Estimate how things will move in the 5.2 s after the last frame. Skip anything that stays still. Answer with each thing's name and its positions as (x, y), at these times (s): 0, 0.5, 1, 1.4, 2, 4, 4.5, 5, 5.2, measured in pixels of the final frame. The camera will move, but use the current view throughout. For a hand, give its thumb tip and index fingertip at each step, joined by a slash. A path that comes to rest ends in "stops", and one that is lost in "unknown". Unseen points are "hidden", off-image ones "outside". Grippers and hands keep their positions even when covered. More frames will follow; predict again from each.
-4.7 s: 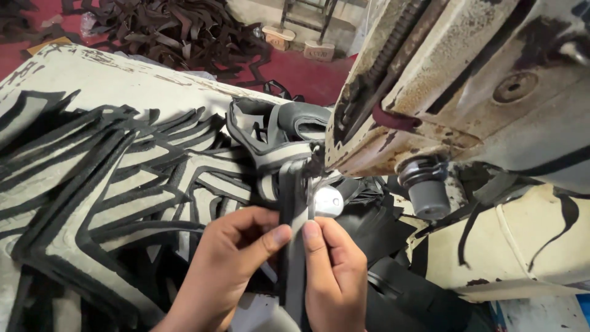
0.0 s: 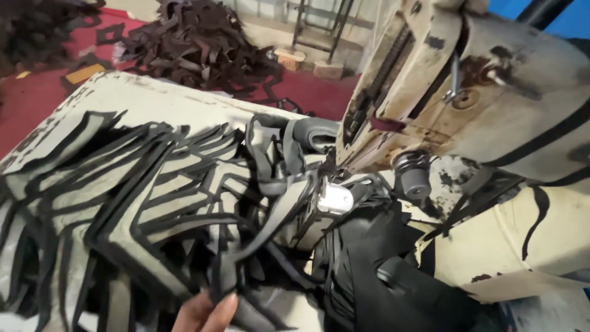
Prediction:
grey and black angled fabric strip: (230, 263) (226, 274) (221, 287) (223, 285) (213, 286) hidden hidden (223, 281) (230, 286)
red-handled thread snips: hidden hidden hidden hidden outside outside outside (322, 312) (297, 320)
small metal bobbin cover plate: (337, 199) (337, 199) (337, 199) (328, 202) (334, 206) (370, 272) stops

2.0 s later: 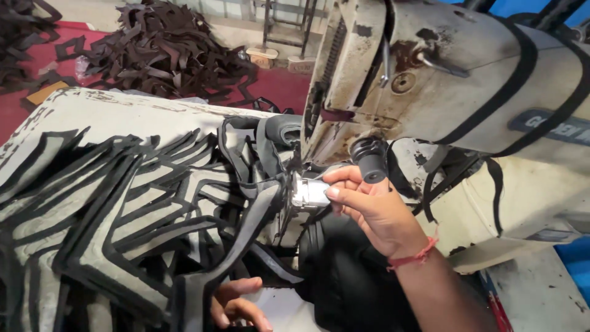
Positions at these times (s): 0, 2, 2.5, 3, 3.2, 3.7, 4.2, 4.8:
grey and black angled fabric strip: (203, 281) hidden hidden (215, 277) (222, 281) (233, 289) (235, 241) (260, 255)
red-handled thread snips: (496, 306) (311, 322) (257, 331) (314, 297) (290, 307) (285, 323) outside outside
small metal bobbin cover plate: (315, 192) (359, 253) stops
right hand: (334, 195)/(328, 180) (327, 318)/(319, 313) (273, 327)/outside (300, 309)/(293, 302) (292, 302)/(278, 307) outside/(267, 322) outside outside

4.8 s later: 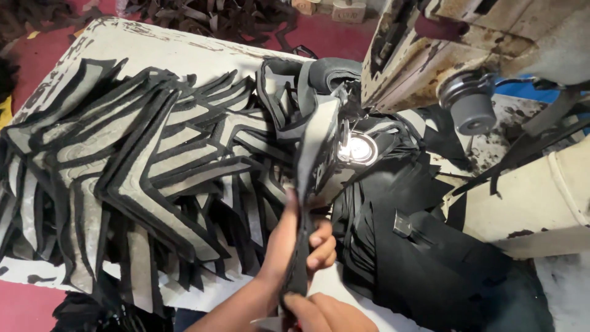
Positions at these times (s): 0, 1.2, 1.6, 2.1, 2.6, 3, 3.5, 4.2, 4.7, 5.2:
grey and black angled fabric strip: (302, 207) (319, 230) (325, 234) (325, 220) (327, 213) (321, 228) (329, 228) (331, 233) (331, 237) (337, 238)
red-handled thread snips: (284, 324) (355, 271) (361, 267) (354, 267) (354, 262) (354, 271) (359, 277) (357, 282) (345, 280) (364, 277)
left hand: (285, 193)/(324, 207) (311, 246)/(356, 235) (317, 246)/(363, 239) (321, 254)/(361, 242) (309, 271)/(314, 240) (302, 282)/(317, 247) (305, 288)/(325, 254) (307, 293)/(333, 264) (305, 292)/(332, 268) (311, 297)/(340, 275)
right hand: (299, 318)/(293, 298) (352, 287)/(354, 258) (359, 285)/(360, 256) (350, 282)/(349, 255) (340, 275)/(345, 248) (337, 286)/(348, 256) (342, 292)/(351, 261) (344, 294)/(354, 271) (340, 291)/(343, 273) (354, 296)/(365, 265)

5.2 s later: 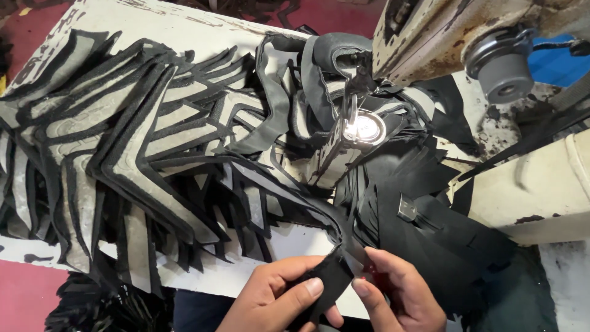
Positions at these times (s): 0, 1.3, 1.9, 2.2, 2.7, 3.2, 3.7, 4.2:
grey and black angled fabric strip: (341, 229) (347, 233) (347, 241) (345, 241) (347, 238) (345, 239) (353, 252) (349, 251)
red-handled thread snips: (367, 269) (381, 283) (411, 262) (378, 284) (375, 283) (374, 292) (406, 263) (373, 293)
left hand: (314, 290)/(344, 267) (309, 289)/(339, 258) (308, 293)/(338, 267) (308, 291)/(339, 266) (308, 306)/(343, 269) (316, 298)/(347, 272) (318, 309)/(350, 286) (312, 309)/(347, 288)
right hand: (357, 288)/(369, 257) (375, 303)/(373, 265) (410, 274)/(404, 248) (373, 305)/(372, 269) (384, 291)/(380, 265) (357, 297)/(365, 269) (414, 269)/(398, 255) (359, 303)/(365, 277)

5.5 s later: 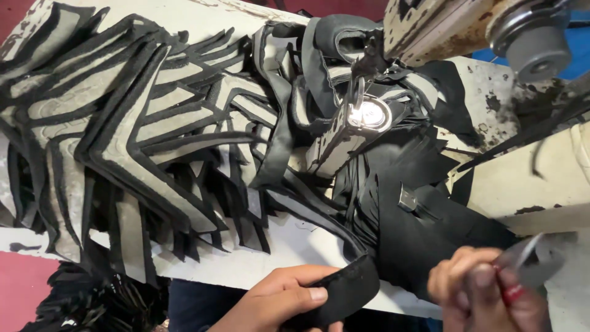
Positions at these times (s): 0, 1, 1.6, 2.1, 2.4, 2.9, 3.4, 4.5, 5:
grey and black angled fabric strip: (358, 254) (376, 235) (350, 231) (347, 226) (346, 226) (354, 224) (349, 248) (347, 255) (350, 265)
red-handled thread snips: (516, 277) (444, 270) (390, 276) (383, 295) (384, 293) (418, 295) (362, 290) (373, 287) (360, 295)
left hand: (319, 300)/(354, 289) (315, 300)/(345, 277) (316, 306)/(339, 262) (324, 310)/(336, 253) (324, 311)/(335, 254) (320, 298)/(336, 250) (342, 329)/(348, 273) (314, 302)/(323, 287) (318, 314)/(326, 298)
right hand: (476, 279)/(453, 272) (431, 271)/(410, 277) (367, 286)/(364, 268) (369, 312)/(379, 284) (366, 306)/(380, 280) (381, 304)/(384, 278) (344, 290)/(340, 289) (360, 305)/(374, 279) (344, 308)/(364, 286)

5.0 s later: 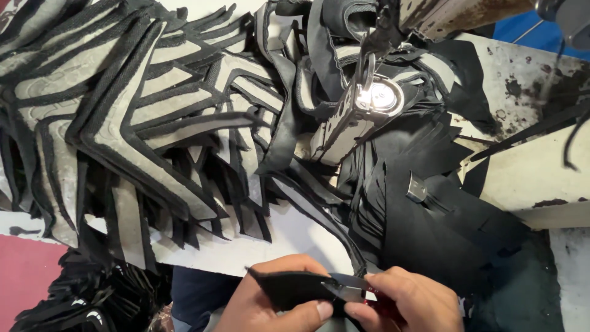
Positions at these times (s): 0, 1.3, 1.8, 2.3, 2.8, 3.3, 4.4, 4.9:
grey and black angled fabric strip: (355, 263) (350, 279) (333, 274) (342, 271) (340, 268) (337, 269) (353, 255) (354, 269)
red-handled thread snips: (364, 293) (433, 258) (382, 296) (450, 251) (546, 270) (385, 284) (364, 287) (443, 264)
left hand: (320, 313)/(329, 296) (317, 307)/(326, 305) (318, 290)/(332, 284) (313, 268)/(325, 263) (301, 265)/(308, 258) (313, 269)/(332, 275) (321, 275)/(329, 280) (305, 267)/(326, 270)
right hand: (347, 305)/(369, 283) (405, 254)/(398, 254) (350, 294)/(348, 285) (422, 253)/(409, 251) (509, 246)/(507, 245) (354, 276)/(353, 281) (356, 299)/(363, 273) (416, 273)/(419, 253)

